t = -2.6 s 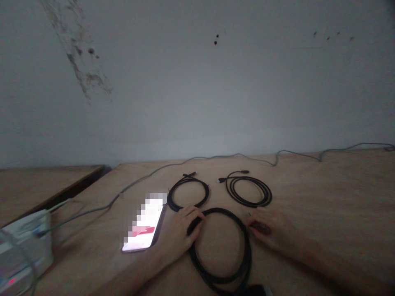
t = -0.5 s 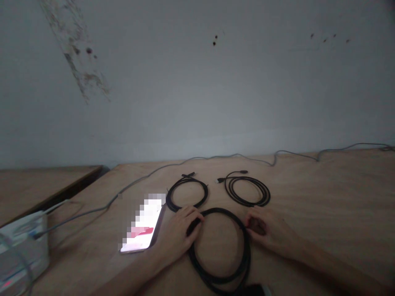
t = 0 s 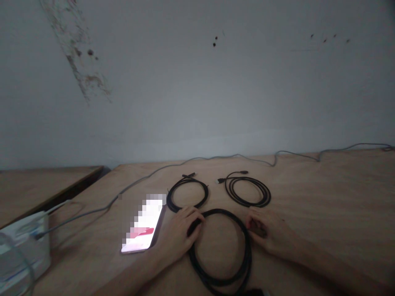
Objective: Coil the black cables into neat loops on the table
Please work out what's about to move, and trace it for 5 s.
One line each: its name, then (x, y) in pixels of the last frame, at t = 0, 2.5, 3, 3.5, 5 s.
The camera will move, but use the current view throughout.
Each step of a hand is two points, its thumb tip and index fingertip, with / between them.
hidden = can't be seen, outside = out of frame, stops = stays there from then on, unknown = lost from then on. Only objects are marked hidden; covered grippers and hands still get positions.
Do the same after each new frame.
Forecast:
coiled black cable: (220, 250) (214, 250) (214, 244) (221, 238) (222, 236)
left hand: (199, 225)/(206, 224) (195, 222)/(192, 221) (189, 220)/(182, 230) (192, 232)/(185, 243) (201, 223)/(190, 243)
right hand: (251, 231)/(249, 232) (265, 274)/(260, 264) (247, 222)/(244, 221) (245, 222)/(242, 210) (244, 265)/(234, 262)

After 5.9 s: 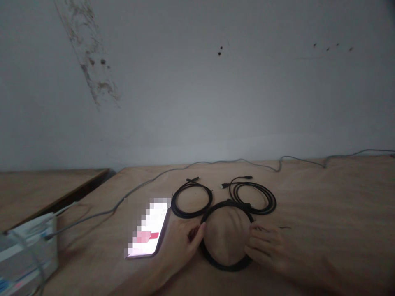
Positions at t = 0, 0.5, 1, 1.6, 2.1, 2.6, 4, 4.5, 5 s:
coiled black cable: (228, 235) (247, 195) (251, 199) (249, 197) (242, 197) (241, 196) stops
coiled black cable: (192, 200) (192, 200) (192, 200) (192, 200) (192, 200) (191, 198) (210, 244) (217, 248) (221, 247)
thin coiled black cable: (252, 197) (252, 197) (252, 197) (252, 197) (242, 194) stops
left hand: (204, 223)/(196, 242) (204, 226)/(194, 242) (206, 229)/(196, 244) (207, 231)/(197, 245) (207, 230)/(199, 244) (202, 230)/(205, 211) (196, 210)/(189, 220) (202, 222)/(192, 224) (204, 215)/(198, 226)
right hand: (252, 249)/(242, 253) (268, 203)/(254, 204) (271, 217)/(254, 209) (261, 213)/(250, 212) (251, 213)/(244, 210) (254, 210)/(245, 208) (252, 229)/(242, 222) (244, 226)/(239, 229) (246, 222)/(244, 225)

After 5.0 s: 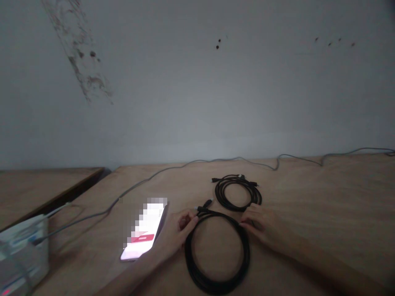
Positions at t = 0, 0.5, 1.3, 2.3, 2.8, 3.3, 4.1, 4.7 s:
left hand: (200, 217)/(195, 228) (201, 219)/(195, 230) (203, 219)/(197, 231) (209, 219)/(213, 221) stops
right hand: (243, 223)/(241, 227) (242, 220)/(243, 223) (245, 216)/(244, 223) (244, 222)/(241, 223) (245, 217)/(242, 222) (247, 226)/(243, 227) (245, 224)/(242, 223) (251, 223)/(241, 225)

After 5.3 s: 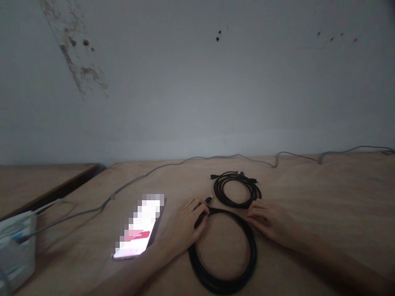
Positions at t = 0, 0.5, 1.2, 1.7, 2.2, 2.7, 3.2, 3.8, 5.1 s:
coiled black cable: (223, 250) (223, 249) (222, 249) (214, 246) (212, 237) (208, 240) (212, 241) (212, 241) (214, 244)
left hand: (206, 217)/(211, 217) (205, 217)/(210, 218) (203, 218)/(209, 217) (199, 218)/(197, 221) (202, 233)/(193, 236) (197, 216)/(202, 215) (197, 218)/(190, 227) (208, 220)/(211, 212) (202, 212)/(207, 214)
right hand: (248, 218)/(247, 224) (250, 220)/(246, 223) (264, 201)/(261, 206) unknown

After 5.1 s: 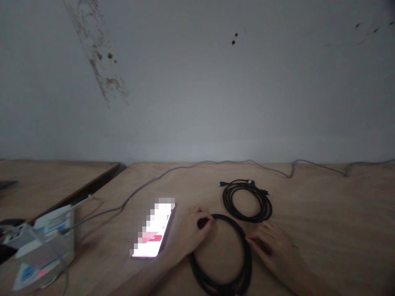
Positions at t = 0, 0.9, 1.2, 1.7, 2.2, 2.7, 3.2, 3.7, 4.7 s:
right hand: (250, 239)/(249, 244) (251, 238)/(245, 236) (248, 238)/(247, 240) (249, 238)/(244, 237) (253, 237)/(248, 236) (250, 237)/(247, 238) (248, 235)/(246, 238) (248, 236)/(244, 237) (253, 236)/(249, 232)

